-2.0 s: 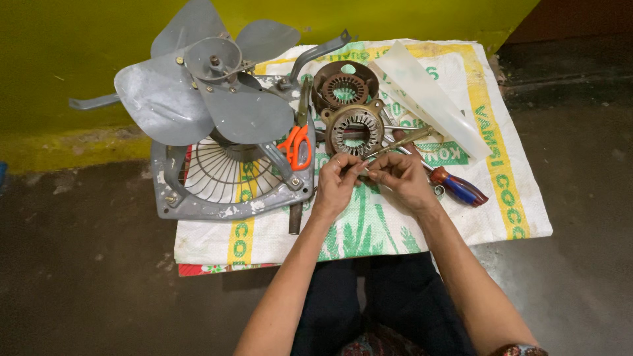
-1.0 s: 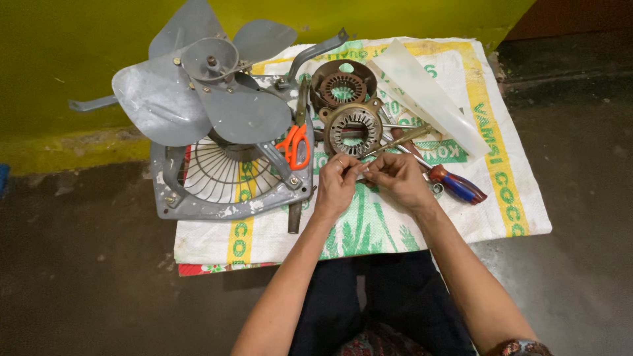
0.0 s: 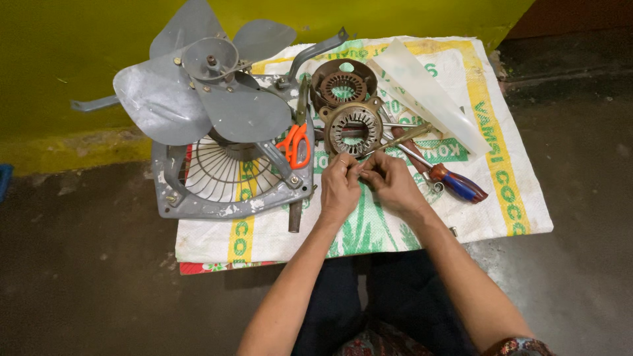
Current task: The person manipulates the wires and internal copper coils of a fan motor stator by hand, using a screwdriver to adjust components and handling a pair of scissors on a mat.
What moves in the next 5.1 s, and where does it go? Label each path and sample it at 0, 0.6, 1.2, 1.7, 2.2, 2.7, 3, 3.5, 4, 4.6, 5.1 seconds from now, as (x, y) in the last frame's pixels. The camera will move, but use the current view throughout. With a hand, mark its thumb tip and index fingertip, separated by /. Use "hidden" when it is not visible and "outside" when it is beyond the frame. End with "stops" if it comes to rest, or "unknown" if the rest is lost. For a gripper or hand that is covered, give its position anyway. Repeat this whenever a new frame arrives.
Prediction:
brass-handled knife: (400, 139) (398, 141) (399, 134) (399, 142) (396, 148) (395, 149) (392, 148) (390, 149) stops
small translucent insulation strip: (359, 170) (365, 174) (371, 185) (376, 193) stops
left hand: (358, 165)/(353, 168) (365, 172)/(364, 172) (356, 180)/(359, 175) (363, 199)/(364, 186) (363, 199)/(369, 181) (364, 199)/(367, 180) (364, 197)/(370, 177) (368, 194)/(368, 186) stops
right hand: (363, 174)/(368, 177) (390, 146)/(391, 142) (386, 155)/(403, 142) (375, 158)/(382, 143) (376, 168)/(388, 133) (375, 168)/(388, 134) (374, 169)/(379, 148) (371, 170)/(381, 136) (374, 171)/(384, 137) (369, 172)/(372, 162) (369, 170)/(370, 155)

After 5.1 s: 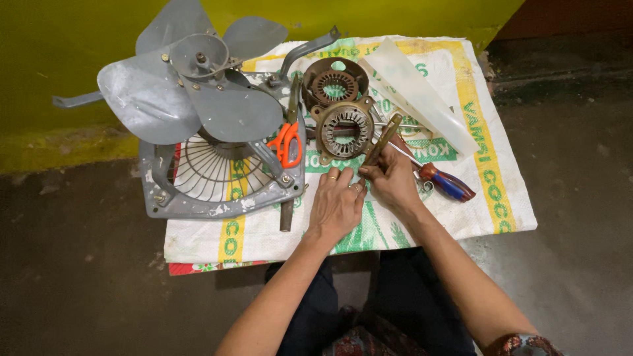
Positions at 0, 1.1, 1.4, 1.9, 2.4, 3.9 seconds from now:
brass-handled knife: (379, 147) (375, 146) (399, 145) (396, 163) (391, 173) (388, 189)
left hand: (362, 192)/(359, 188) (360, 193)/(358, 185) (355, 188)/(361, 180) (354, 186)/(358, 164) (357, 184)/(353, 139) (353, 183)/(345, 143)
right hand: (362, 168)/(363, 154) (365, 165)/(364, 157) (371, 153)/(378, 143) (373, 168)/(383, 137) (369, 178)/(373, 178) (370, 183)/(376, 185)

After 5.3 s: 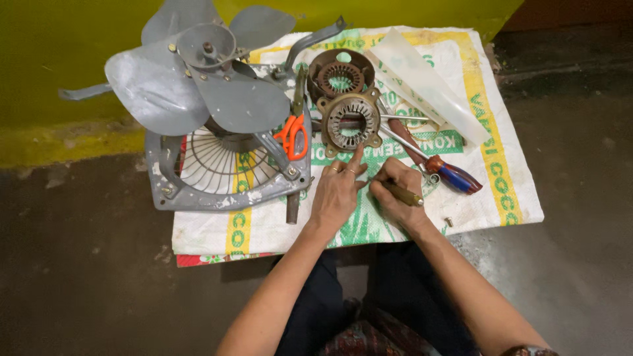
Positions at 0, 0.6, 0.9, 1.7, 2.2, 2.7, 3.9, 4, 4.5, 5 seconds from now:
brass-handled knife: (396, 191) (384, 138) (401, 140) stops
small translucent insulation strip: (363, 186) (361, 184) (360, 183) (363, 156) (358, 160) (360, 160) (361, 160) (359, 160) (363, 155) (372, 147)
left hand: (357, 182)/(359, 141) (359, 179)/(361, 170) (350, 177)/(354, 164) (363, 153)/(361, 150) (355, 152)/(352, 152) (357, 153)/(357, 152) (358, 152)/(355, 153) (358, 157)/(357, 156) (362, 152)/(363, 153) (389, 94)/(365, 101)
right hand: (377, 183)/(383, 185) (389, 154)/(401, 157) (373, 168)/(376, 156) (372, 159)/(366, 146) (361, 169)/(364, 150) (365, 165)/(367, 154) (360, 171)/(362, 160) (362, 164)/(361, 161) (365, 162)/(366, 163) (377, 152)/(377, 151)

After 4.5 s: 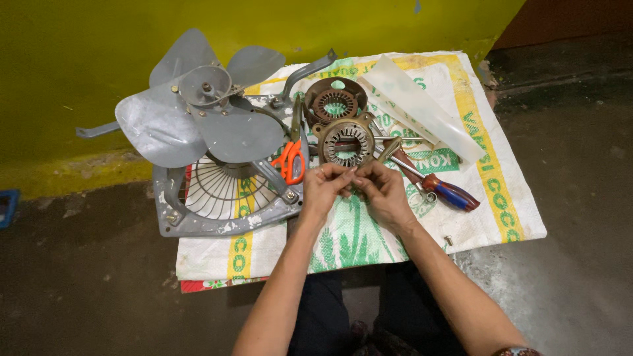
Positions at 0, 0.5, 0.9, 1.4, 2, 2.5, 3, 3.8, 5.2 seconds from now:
motor stator with white slot liners: (346, 145) (348, 147) (346, 150) (346, 152) (344, 156) stops
left hand: (352, 171)/(353, 171) (374, 115)/(352, 122) (370, 131)/(354, 128) (379, 143)/(358, 140) (372, 136)/(352, 134) (373, 140)/(352, 139) (369, 136)/(348, 137) (370, 138)/(352, 133) (373, 145)/(352, 127)
right hand: (355, 179)/(356, 180) (367, 170)/(367, 169) (364, 172)/(365, 173) (362, 177)/(362, 176) (358, 177)/(360, 175) (359, 177)/(360, 174) (354, 182)/(354, 178) (353, 178)/(359, 174) (352, 177)/(365, 176)

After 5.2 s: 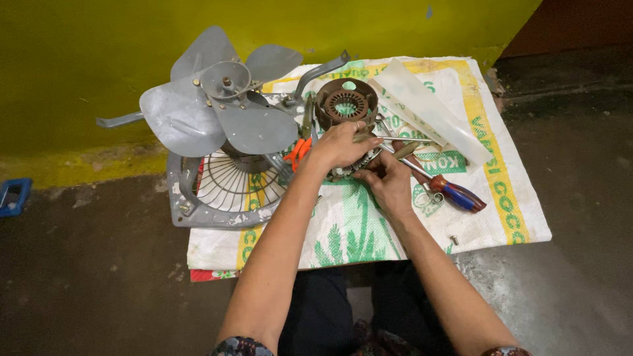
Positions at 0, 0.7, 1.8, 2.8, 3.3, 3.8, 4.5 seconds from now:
left hand: (381, 142)/(360, 124) (379, 143)/(369, 135) (371, 142)/(368, 138) (372, 145)/(371, 141) (380, 139)/(356, 135) (380, 138)/(357, 123) (383, 138)/(360, 124)
right hand: (359, 173)/(372, 173) (361, 171)/(373, 172) (364, 171)/(368, 169) (364, 171)/(366, 169) (361, 173)/(371, 168) (376, 158)/(383, 152) (375, 159)/(380, 154)

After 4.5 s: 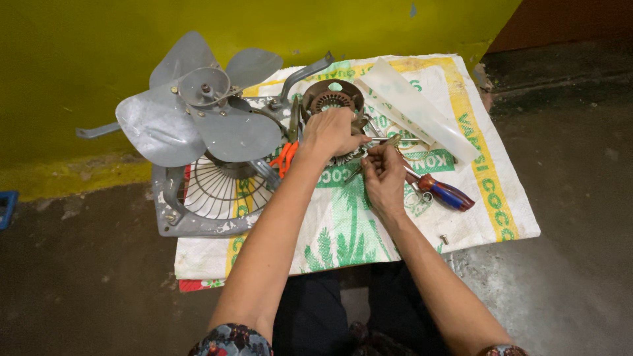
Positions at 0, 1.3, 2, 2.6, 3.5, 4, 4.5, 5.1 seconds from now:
small translucent insulation strip: hidden (364, 198) (352, 163) (352, 167) (356, 171) (355, 173) (352, 172) hidden
left hand: (370, 140)/(347, 126) (345, 140)/(338, 125) (347, 162)/(347, 159) (349, 165)/(350, 165) (354, 175)/(353, 170) (353, 175)/(352, 174) (346, 174)/(345, 172) (357, 177)/(348, 174)
right hand: (364, 161)/(369, 155) (362, 213)/(362, 193) (358, 167)/(358, 160) (356, 166)/(356, 166) (359, 172)/(357, 171) (357, 175)/(353, 177) (357, 174)/(352, 172) (362, 170)/(363, 175)

